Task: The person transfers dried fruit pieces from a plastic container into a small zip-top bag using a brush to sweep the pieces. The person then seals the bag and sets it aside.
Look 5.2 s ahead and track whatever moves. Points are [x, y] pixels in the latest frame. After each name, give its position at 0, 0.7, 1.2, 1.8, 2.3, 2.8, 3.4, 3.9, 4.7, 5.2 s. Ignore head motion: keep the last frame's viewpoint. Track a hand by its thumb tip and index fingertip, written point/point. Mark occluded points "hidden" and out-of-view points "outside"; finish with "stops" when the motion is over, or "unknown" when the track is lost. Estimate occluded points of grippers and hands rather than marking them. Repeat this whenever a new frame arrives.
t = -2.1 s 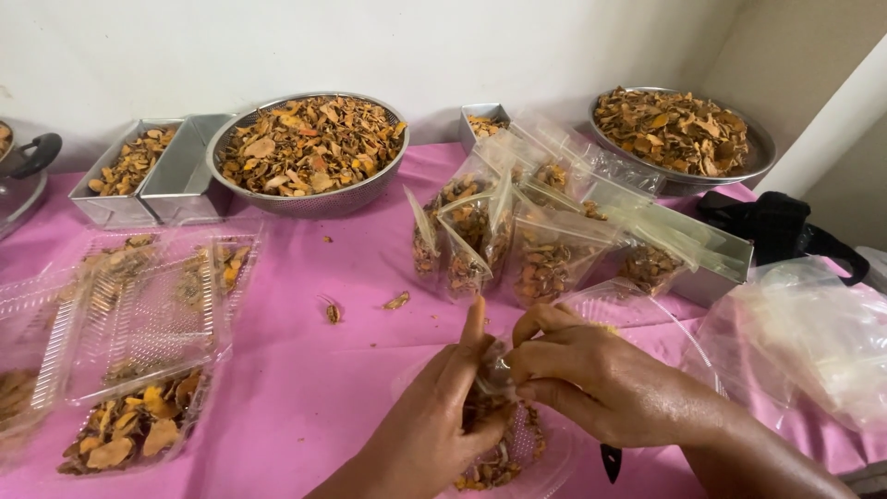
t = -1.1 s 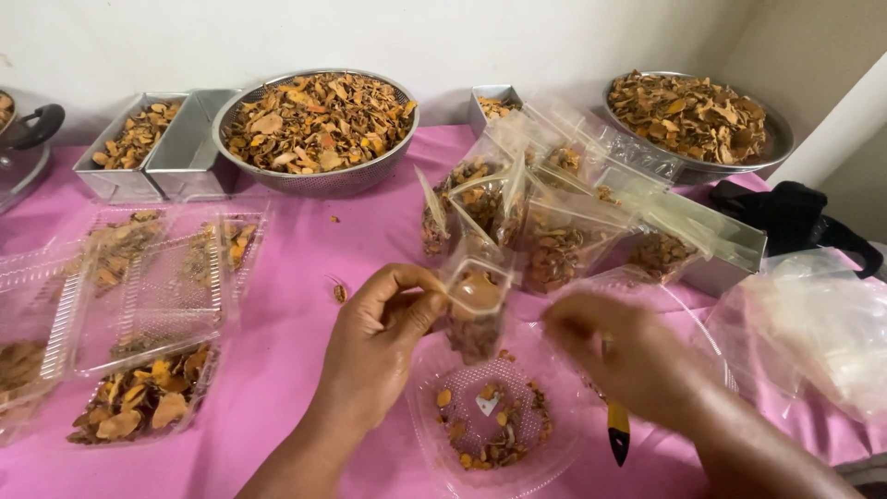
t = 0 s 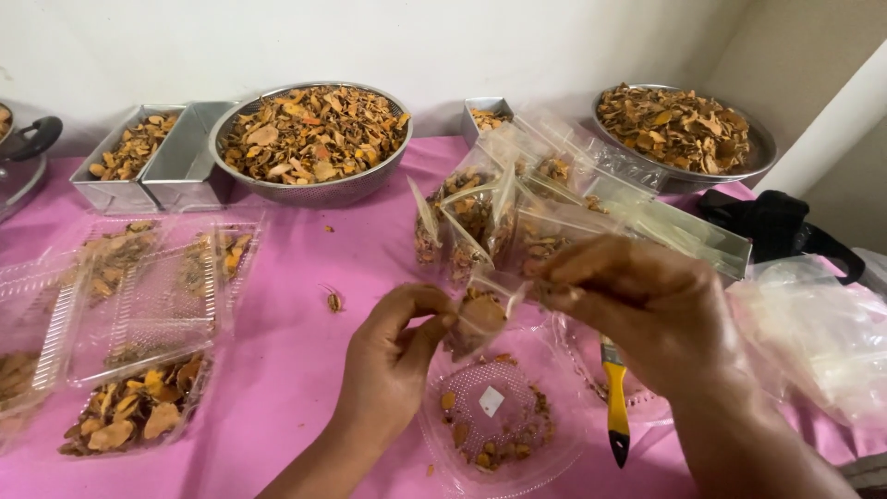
small clear zip-top bag of dried fruit: [480, 316] [485, 334] [480, 346] [483, 349] [481, 322] [449, 299] [451, 302] [456, 305] [477, 331] [481, 335]
left hand: [447, 320]/[454, 310] [460, 325]/[467, 325] [458, 332]/[471, 330] [467, 334]/[474, 331] [453, 319]/[461, 308] [413, 296]/[417, 286] [416, 298]/[418, 290] [423, 303]/[425, 296] [450, 324]/[456, 314] [455, 330]/[460, 320]
right hand: [552, 310]/[548, 296] [510, 350]/[502, 319] [499, 373]/[485, 347] [490, 379]/[476, 363] [515, 359]/[499, 290] [477, 455]/[434, 426] [484, 438]/[487, 444] [495, 425]/[488, 427] [513, 359]/[491, 320] [509, 354]/[476, 330]

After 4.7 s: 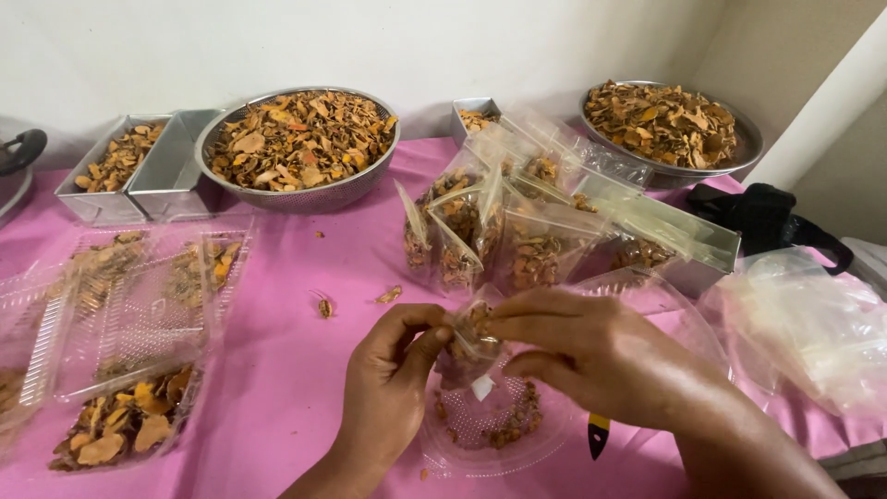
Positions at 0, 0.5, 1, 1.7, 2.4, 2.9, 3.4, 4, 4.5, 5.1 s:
small clear zip-top bag of dried fruit: [471, 341] [475, 346] [460, 312] [460, 315] [462, 319] [465, 321] [465, 323] [475, 336] [473, 325] [473, 328]
left hand: [444, 333]/[450, 324] [449, 341]/[453, 330] [427, 318]/[429, 309] [426, 318]/[427, 309] [428, 318]/[430, 312] [432, 320]/[434, 315] [431, 322]/[433, 317] [445, 332]/[446, 321] [440, 323]/[441, 316] [440, 322]/[440, 318]
right hand: [508, 371]/[485, 330] [504, 365]/[469, 341] [506, 335]/[510, 336] [518, 342]/[487, 348] [524, 340]/[471, 356] [526, 345]/[517, 348] [546, 391]/[525, 395] [544, 293]/[544, 285] [540, 373]/[530, 394] [545, 420]/[506, 430]

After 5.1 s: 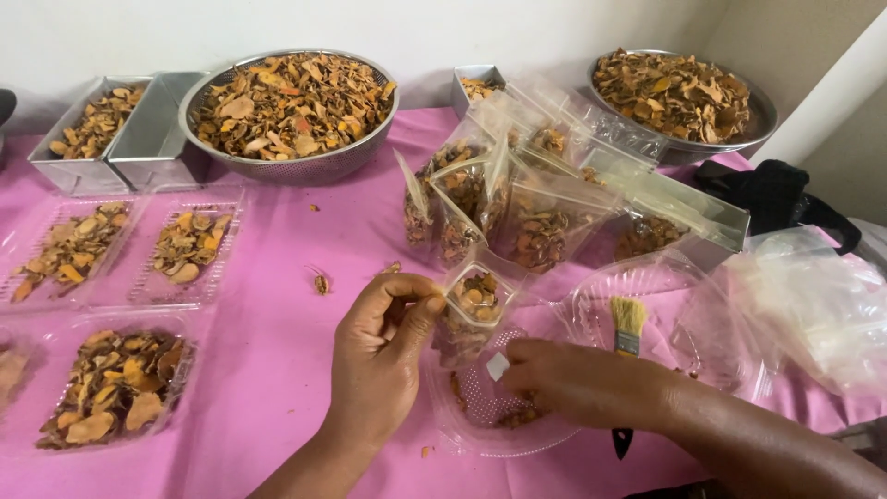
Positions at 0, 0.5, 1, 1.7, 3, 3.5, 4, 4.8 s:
small clear zip-top bag of dried fruit: [474, 308] [471, 305] [472, 305] [466, 301] [462, 293] [463, 299] [468, 303] [481, 323]
left hand: [439, 301]/[439, 297] [435, 303]/[435, 296] [435, 301]/[435, 295] [428, 298]/[430, 290] [420, 293]/[417, 283] [424, 299]/[423, 286] [431, 303]/[430, 290] [448, 319]/[450, 309]
right hand: [545, 401]/[505, 410] [563, 391]/[528, 403] [515, 399]/[499, 391] [480, 435]/[466, 411] [563, 388]/[559, 407] [540, 405]/[495, 415] [499, 429]/[516, 437] [532, 320]/[515, 297]

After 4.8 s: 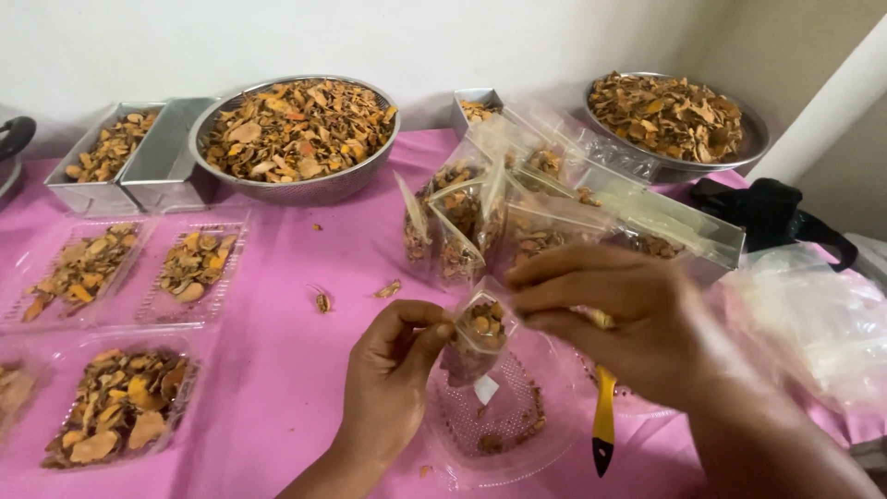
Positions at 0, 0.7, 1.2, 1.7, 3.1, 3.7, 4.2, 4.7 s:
small clear zip-top bag of dried fruit: [478, 333] [479, 327] [474, 324] [473, 322] [471, 336] [461, 326] [460, 338] [460, 342]
left hand: [447, 329]/[449, 320] [446, 326]/[445, 314] [438, 322]/[435, 315] [436, 320]/[434, 315] [438, 328]/[437, 319] [423, 321]/[420, 308] [424, 328]/[421, 317] [428, 327]/[426, 322]
right hand: [525, 328]/[508, 306] [563, 343]/[553, 347] [552, 389]/[526, 390] [559, 401]/[526, 416] [490, 439]/[499, 432] [523, 394]/[515, 407] [549, 428]/[545, 442] [512, 435]/[535, 439]

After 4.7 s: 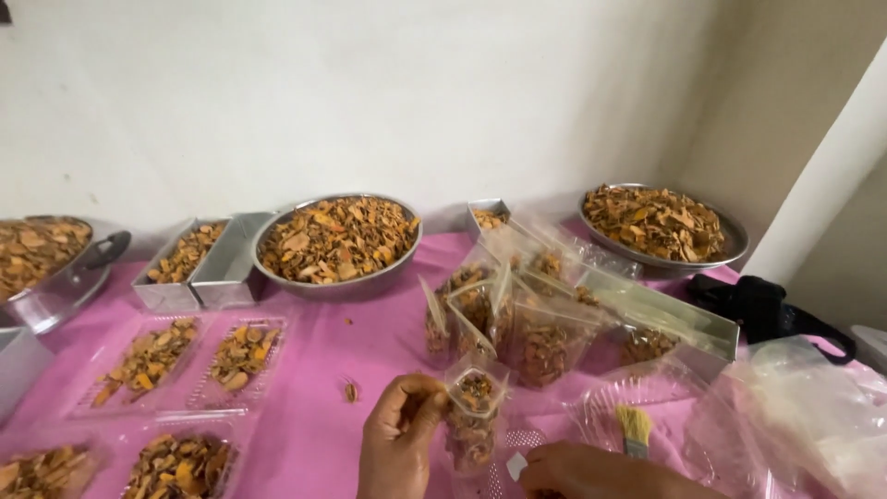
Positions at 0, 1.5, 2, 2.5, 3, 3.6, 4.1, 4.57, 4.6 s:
small clear zip-top bag of dried fruit: [474, 412] [524, 379] [513, 386] [502, 381] [510, 378] [501, 369] [501, 376] [499, 386] [500, 385]
left hand: [445, 397]/[443, 393] [501, 359]/[500, 355] [497, 360]/[507, 357] [481, 357]/[495, 348] stops
right hand: outside [556, 388]/[527, 345] [538, 397]/[509, 367] [527, 392]/[502, 356] [541, 386]/[535, 376] [525, 379]/[536, 396] [532, 377]/[510, 355] [525, 382]/[504, 385] [525, 381]/[505, 383]

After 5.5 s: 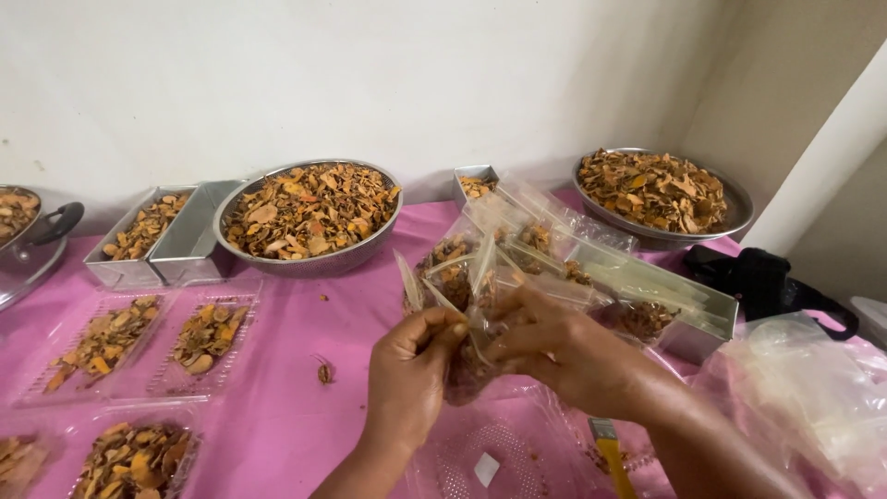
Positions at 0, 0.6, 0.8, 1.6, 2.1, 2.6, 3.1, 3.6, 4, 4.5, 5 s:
small clear zip-top bag of dried fruit: [474, 358] [511, 321] [503, 332] [497, 337] [506, 364] [504, 351] [506, 360] [486, 372] [493, 372] [501, 373] [501, 367]
left hand: [460, 336]/[472, 325] [513, 382]/[464, 281] [538, 427]/[457, 276] [521, 387]/[454, 293] [483, 335]/[488, 320] [491, 345]/[488, 315] [485, 345]/[492, 334] [474, 343]/[480, 332] [475, 339]/[484, 329] [490, 345]/[495, 334] [489, 345]/[498, 330]
right hand: [502, 367]/[483, 369] [564, 295]/[542, 284] [551, 302]/[533, 298] [520, 330]/[516, 348] [537, 333]/[523, 337] [536, 334]/[526, 352] [542, 334]/[542, 338] [505, 368]/[499, 371] [501, 354]/[494, 317] [510, 346]/[496, 330] [509, 349]/[495, 323]

